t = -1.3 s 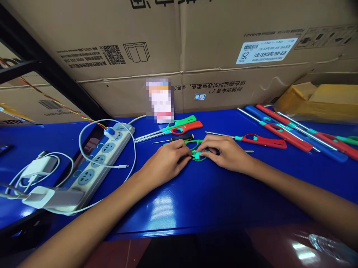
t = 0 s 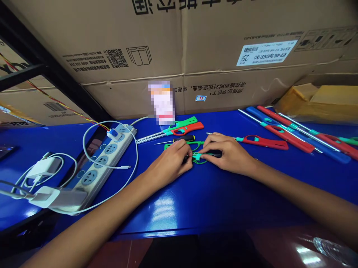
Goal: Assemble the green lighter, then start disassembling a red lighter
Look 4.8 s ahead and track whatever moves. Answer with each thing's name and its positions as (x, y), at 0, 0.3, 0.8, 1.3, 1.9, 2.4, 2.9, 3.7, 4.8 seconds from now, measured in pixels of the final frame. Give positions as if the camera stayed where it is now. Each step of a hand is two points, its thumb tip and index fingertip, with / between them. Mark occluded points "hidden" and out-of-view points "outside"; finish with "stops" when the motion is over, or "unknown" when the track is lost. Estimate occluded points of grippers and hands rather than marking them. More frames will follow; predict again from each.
right hand: (201, 156)/(199, 156) (202, 156)/(202, 156) (202, 155)/(203, 155) (204, 155)/(202, 154) (203, 154)/(203, 155) (207, 152)/(208, 154) (206, 153)/(207, 155) (207, 152)/(207, 153) (203, 152)/(205, 153)

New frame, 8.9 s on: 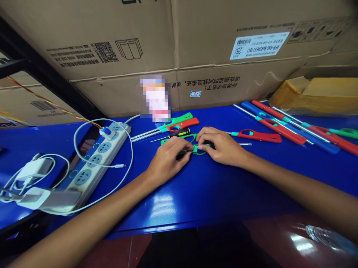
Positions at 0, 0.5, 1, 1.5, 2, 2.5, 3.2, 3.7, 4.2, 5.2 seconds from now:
left hand: (189, 152)/(193, 151) (189, 151)/(192, 151) (192, 152)/(191, 150) (191, 155)/(190, 152) (190, 154)/(187, 148) (190, 153)/(188, 149) (191, 153)/(193, 150) (191, 152)/(191, 150) (190, 154)/(191, 153) (196, 159)/(195, 158)

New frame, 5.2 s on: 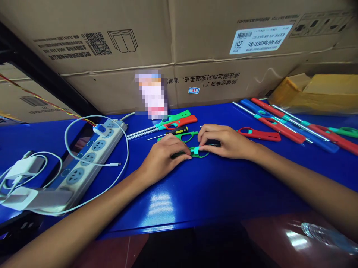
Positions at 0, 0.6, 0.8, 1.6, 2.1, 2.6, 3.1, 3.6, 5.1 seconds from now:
left hand: (193, 158)/(192, 157) (191, 157)/(194, 155) (192, 157)/(194, 156) (191, 156)/(193, 155) (193, 155)/(194, 149) (198, 157)/(198, 148) (195, 153)/(198, 146) (193, 153)/(199, 146) (196, 160)/(194, 156)
right hand: (201, 149)/(202, 151) (201, 150)/(202, 152) (202, 150)/(201, 152) (201, 149)/(198, 150) (201, 148)/(200, 149) (199, 149)/(199, 149) (198, 148)/(196, 146) (199, 143)/(193, 146) (202, 151)/(203, 152)

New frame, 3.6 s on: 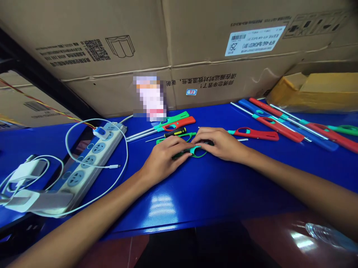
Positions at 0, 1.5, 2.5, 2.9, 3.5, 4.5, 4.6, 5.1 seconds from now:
opened green utility lighter: (195, 151) (196, 155) (198, 158) (200, 159) (201, 158) (202, 156) (202, 156) (199, 156)
left hand: (191, 154)/(197, 146) (194, 160)/(192, 156) (192, 162)/(195, 158) (195, 164)/(201, 157) (193, 163)/(198, 157) (195, 163)/(201, 158) (194, 163)/(202, 157) (192, 160)/(196, 160)
right hand: (197, 144)/(191, 146) (200, 151)/(201, 153) (200, 159)/(199, 157) (205, 159)/(200, 159) (206, 155)/(199, 158) (207, 155)/(205, 155) stops

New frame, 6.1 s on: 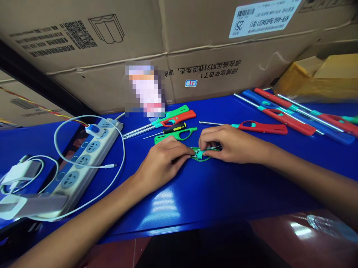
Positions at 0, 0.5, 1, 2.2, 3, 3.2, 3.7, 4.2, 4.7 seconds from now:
left hand: (191, 156)/(196, 154) (188, 156)/(190, 153) (186, 155)/(191, 152) (187, 154)/(188, 154) (182, 147)/(186, 146) (182, 147)/(187, 146) (187, 150)/(188, 151) (188, 150)/(190, 150) (186, 149)/(192, 151)

